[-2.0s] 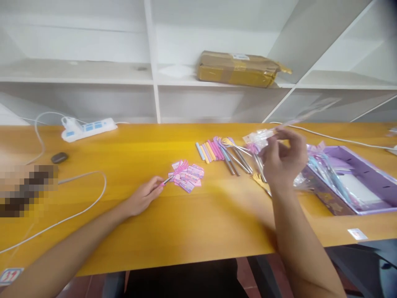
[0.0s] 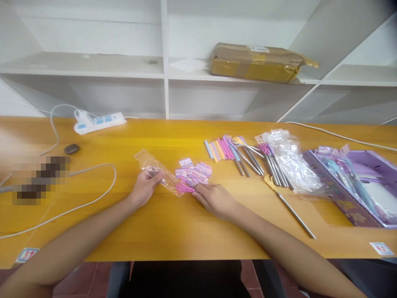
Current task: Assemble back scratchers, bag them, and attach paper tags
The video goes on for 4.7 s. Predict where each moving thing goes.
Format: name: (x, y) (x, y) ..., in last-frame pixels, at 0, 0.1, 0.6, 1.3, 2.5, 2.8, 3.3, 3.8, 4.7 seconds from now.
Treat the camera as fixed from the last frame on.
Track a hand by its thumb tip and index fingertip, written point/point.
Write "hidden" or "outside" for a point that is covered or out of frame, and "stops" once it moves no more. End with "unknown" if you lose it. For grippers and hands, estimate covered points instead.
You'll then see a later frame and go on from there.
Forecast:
pink back scratcher: (165, 181) (165, 181) (166, 181) (169, 187) (173, 182) (170, 179) (165, 184) (164, 175) (165, 175)
clear plastic bag: (159, 172) (158, 172) (161, 175) (164, 178) (165, 176) (157, 168) (151, 169) (160, 167) (162, 168)
left hand: (164, 172)/(160, 174) (164, 172)/(160, 174) (169, 179)/(169, 181) (177, 192)/(174, 185) (169, 179)/(168, 178) (162, 170)/(162, 172) (181, 197)/(181, 199) stops
right hand: (194, 193)/(197, 194) (193, 193)/(196, 193) (193, 193)/(195, 195) (191, 195)/(190, 177) (190, 195)/(186, 178) (190, 197)/(184, 179) (184, 213)/(182, 182) (183, 205)/(183, 181) (189, 203)/(189, 201)

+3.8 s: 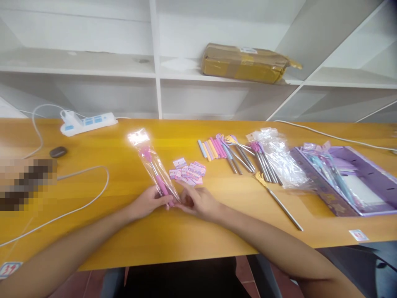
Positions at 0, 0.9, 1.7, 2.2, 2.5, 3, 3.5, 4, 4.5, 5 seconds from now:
pink back scratcher: (158, 176) (159, 177) (161, 182) (162, 182) (161, 182) (161, 181) (164, 185) (180, 207) (182, 227) (182, 241)
clear plastic bag: (153, 169) (155, 169) (157, 175) (157, 175) (156, 173) (157, 171) (159, 175) (181, 201) (182, 229) (182, 236)
left hand: (174, 198)/(173, 201) (174, 197)/(174, 202) (173, 199)/(177, 206) (178, 211)/(178, 206) (177, 206)/(177, 204) (179, 212)/(176, 206) (178, 213)/(178, 213) (177, 243)/(176, 237) (172, 198)/(173, 196) (167, 187)/(170, 182)
right hand: (177, 206)/(177, 182) (183, 203)/(183, 202) (180, 199)/(185, 200) (182, 203)/(186, 202) (182, 199)/(185, 193) (178, 205)/(176, 184) (180, 206)/(175, 196) (183, 209)/(180, 204) (179, 226)/(182, 223) (183, 211)/(190, 210)

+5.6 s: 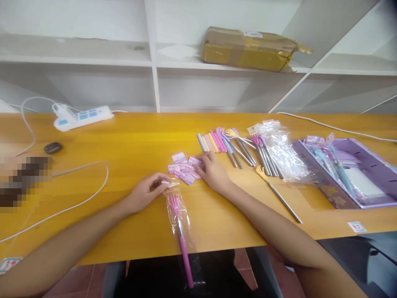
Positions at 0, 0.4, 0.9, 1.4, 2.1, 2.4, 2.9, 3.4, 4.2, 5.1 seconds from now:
pink paper tag: (194, 161) (194, 160) (195, 158) (183, 169) (181, 171) (184, 170) (184, 169) (180, 177) (181, 180) (180, 185)
left hand: (167, 184)/(169, 182) (160, 177)/(155, 178) (163, 179)/(169, 179) (160, 181)/(174, 174) (158, 179)/(173, 173) (158, 179)/(175, 175) (157, 178)/(174, 175) (157, 179)/(174, 175) (159, 181)/(178, 176) (161, 183)/(177, 175)
right hand: (195, 165)/(197, 159) (198, 162)/(198, 155) (200, 158)/(198, 151) (190, 172)/(189, 172) (189, 172)/(188, 173) (190, 171)/(190, 171) (190, 171)/(190, 172) (189, 175)/(185, 176) (190, 178)/(179, 176) (186, 181)/(183, 176)

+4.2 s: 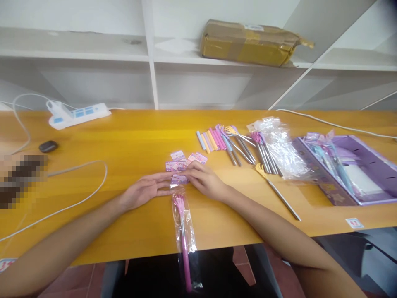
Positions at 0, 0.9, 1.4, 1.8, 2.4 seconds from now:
pink paper tag: (179, 179) (179, 184) (177, 190) stops
left hand: (157, 180)/(177, 174) (159, 182)/(175, 173) (172, 195)/(177, 188) (174, 198)/(175, 195) (174, 196)/(174, 195)
right hand: (189, 177)/(178, 175) (185, 179)/(182, 175) (181, 194)/(177, 192) (176, 197)/(179, 190) (175, 195)/(178, 193)

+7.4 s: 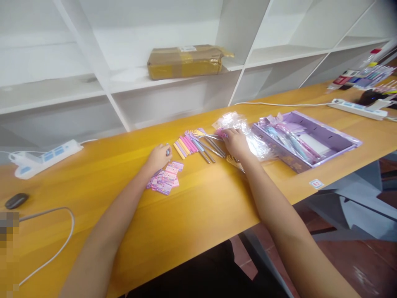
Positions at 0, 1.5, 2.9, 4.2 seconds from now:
blue handle grip: (169, 151) (166, 154) (155, 198) (152, 197)
left hand: (169, 154)/(171, 154) (165, 158)/(169, 156) (157, 198)/(159, 204) (156, 195)/(160, 192)

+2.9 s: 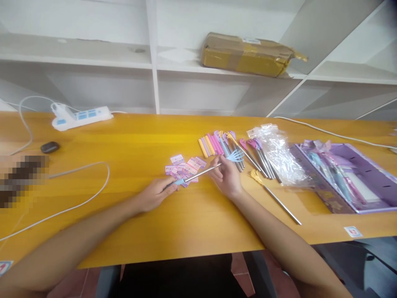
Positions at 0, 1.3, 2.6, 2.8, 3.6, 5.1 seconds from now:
blue-headed metal back scratcher: (206, 171) (203, 171) (203, 173) (203, 174) (198, 176) (186, 182)
left hand: (177, 185)/(176, 192) (176, 182)/(180, 180) (176, 184)/(182, 180) (177, 184)/(182, 180) (177, 185)/(180, 182) (177, 186)/(180, 184)
right hand: (220, 154)/(215, 165) (233, 151)/(213, 166) (234, 153)/(215, 164) (232, 153)/(214, 165) (226, 157)/(209, 171) (208, 168)/(192, 183)

